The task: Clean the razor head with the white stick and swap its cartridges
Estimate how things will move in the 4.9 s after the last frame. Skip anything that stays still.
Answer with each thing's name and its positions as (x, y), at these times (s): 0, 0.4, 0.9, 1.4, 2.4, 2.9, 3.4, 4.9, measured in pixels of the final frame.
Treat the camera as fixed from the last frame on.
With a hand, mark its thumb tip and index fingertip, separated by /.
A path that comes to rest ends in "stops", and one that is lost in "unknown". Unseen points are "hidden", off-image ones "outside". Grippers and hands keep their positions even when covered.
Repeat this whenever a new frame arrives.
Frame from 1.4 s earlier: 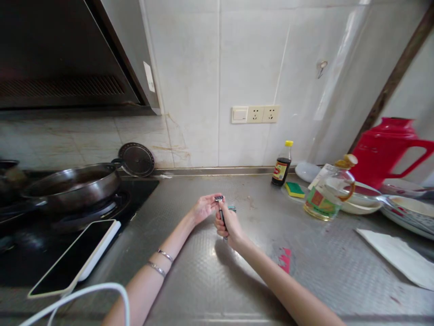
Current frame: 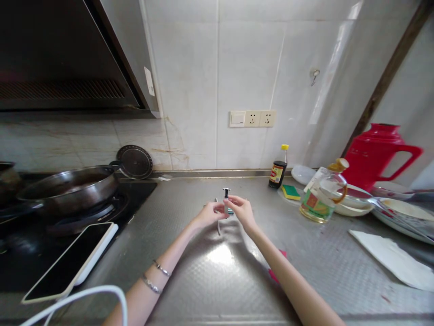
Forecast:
black and silver razor handle: (226, 201) (219, 194) (215, 193) (211, 192) (216, 205) stops
white stick brush: (218, 222) (218, 222) (217, 215) (218, 217) (242, 187) (234, 191) stops
left hand: (231, 216)/(231, 213) (221, 201)/(221, 200) (218, 198)/(219, 199) (217, 197)/(216, 199) (222, 209)/(219, 210) (222, 210)/(222, 208) (221, 209)/(219, 209) (224, 211)/(221, 211)
right hand: (225, 201)/(225, 199) (231, 196)/(230, 195) (216, 218)/(217, 210) (219, 218)/(218, 216) (256, 198)/(245, 188) (249, 200)/(235, 189) stops

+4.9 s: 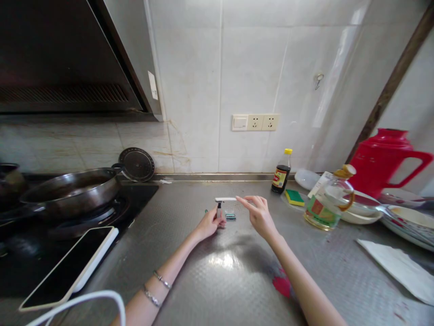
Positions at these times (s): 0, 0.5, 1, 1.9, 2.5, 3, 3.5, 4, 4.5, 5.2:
black and silver razor handle: (219, 213) (219, 212) (219, 212) (219, 212) (219, 207) (218, 194) (220, 197) (220, 192) (219, 191) (220, 196)
white stick brush: (235, 199) (238, 199) (239, 198) (241, 198) (241, 188) (240, 177) (236, 173) (238, 180) (242, 179) (242, 180)
left hand: (226, 216)/(223, 216) (226, 217)/(224, 217) (225, 216)/(223, 217) (226, 217)/(224, 217) (227, 214)/(223, 215) (226, 196)/(223, 196) (226, 190)/(225, 193) (223, 189)/(225, 195) stops
right hand: (252, 207)/(239, 196) (252, 207)/(239, 197) (254, 206)/(240, 197) (254, 206)/(241, 197) (256, 196)/(243, 186) (253, 187)/(241, 176) (245, 181)/(237, 174) (243, 183)/(236, 182) (247, 181)/(242, 179) (245, 182)/(240, 180)

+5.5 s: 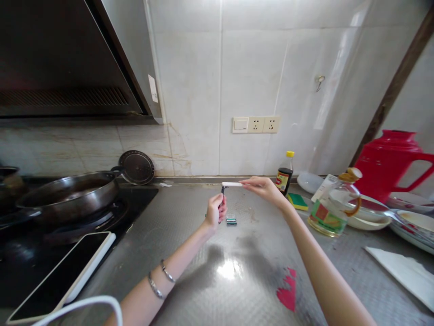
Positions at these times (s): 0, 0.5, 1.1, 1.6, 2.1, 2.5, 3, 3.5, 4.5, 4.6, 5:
white stick brush: (241, 185) (246, 182) (242, 183) (240, 185) (242, 185) (243, 182) (239, 186) (226, 200) (230, 196) (228, 202) (228, 203)
left hand: (224, 193)/(224, 203) (226, 193)/(227, 200) (223, 193)/(227, 197) (226, 193)/(229, 200) (226, 192)/(227, 197) (226, 193)/(227, 197) (225, 192)/(226, 193) (222, 191)/(221, 197) (226, 196)/(224, 202) stops
right hand: (245, 187)/(240, 185) (250, 184)/(244, 182) (248, 185)/(242, 182) (245, 187)/(240, 184) (248, 186)/(243, 183) (249, 183)/(244, 181) (240, 189)/(239, 193) (227, 200)/(224, 207) (229, 199)/(228, 206) (228, 202)/(227, 210) (229, 203)/(229, 213)

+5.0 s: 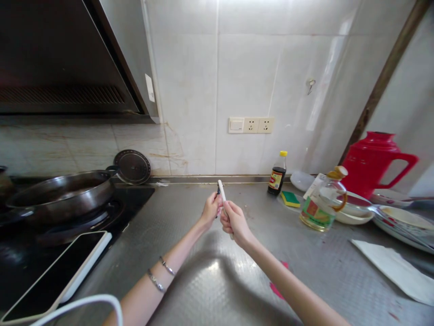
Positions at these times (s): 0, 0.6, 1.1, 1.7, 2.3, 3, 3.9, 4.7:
black and silver razor handle: (218, 197) (220, 200) (219, 201) (217, 202) (218, 203) (216, 202) (215, 201) (213, 213)
white stick brush: (224, 200) (232, 198) (229, 204) (229, 205) (227, 211) (224, 206) (223, 207) (232, 191)
left hand: (223, 194)/(221, 200) (226, 196)/(223, 202) (225, 197)/(221, 203) (224, 198)/(221, 203) (225, 198)/(221, 204) (222, 197)/(218, 204) (222, 196)/(219, 202) (219, 203)/(218, 209)
right hand: (225, 200)/(225, 209) (230, 202)/(229, 210) (229, 204)/(229, 213) (229, 207)/(228, 215) (227, 207)/(227, 217) (223, 205)/(222, 213) (222, 206)/(221, 214) (232, 194)/(231, 198)

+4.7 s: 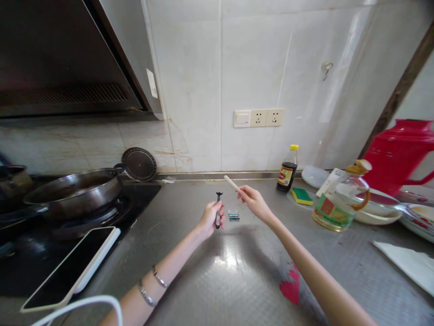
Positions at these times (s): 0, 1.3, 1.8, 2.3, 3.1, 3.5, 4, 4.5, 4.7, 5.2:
black and silver razor handle: (218, 210) (217, 217) (217, 218) (220, 219) (221, 220) (220, 220) (221, 220) (222, 216) (222, 213) (224, 216)
white stick brush: (237, 188) (231, 196) (229, 195) (235, 199) (236, 198) (236, 201) (235, 195) (239, 194) (237, 196) (235, 199)
left hand: (224, 201)/(223, 206) (223, 207)/(221, 215) (224, 207)/(221, 215) (226, 209)/(223, 217) (227, 211)/(225, 218) (227, 210)/(224, 218) (228, 211)/(224, 218) (229, 211)/(227, 216) (228, 210)/(229, 212) (228, 211)/(230, 212)
right hand: (238, 191)/(237, 195) (230, 197)/(236, 204) (228, 197)/(236, 204) (234, 199)/(240, 204) (235, 200)/(241, 204) (236, 203)/(241, 207) (233, 198)/(239, 202) (242, 195)/(234, 191) (242, 197)/(233, 195) (241, 200)/(232, 199)

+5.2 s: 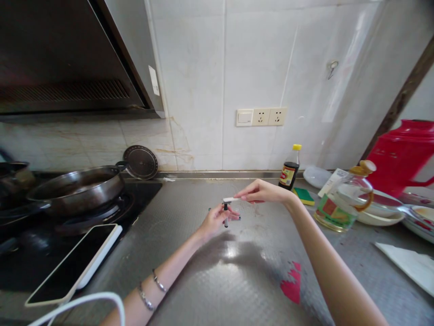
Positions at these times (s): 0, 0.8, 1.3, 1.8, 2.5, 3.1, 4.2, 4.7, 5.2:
white stick brush: (237, 198) (237, 198) (235, 199) (238, 184) (239, 201) (239, 198) (236, 232) stops
right hand: (243, 199)/(234, 198) (243, 199)/(234, 197) (241, 201)/(232, 201) (243, 186)/(235, 181) (245, 207)/(237, 199) (245, 203)/(237, 196) (232, 222)/(231, 230) (232, 220)/(234, 230) (231, 219)/(231, 227)

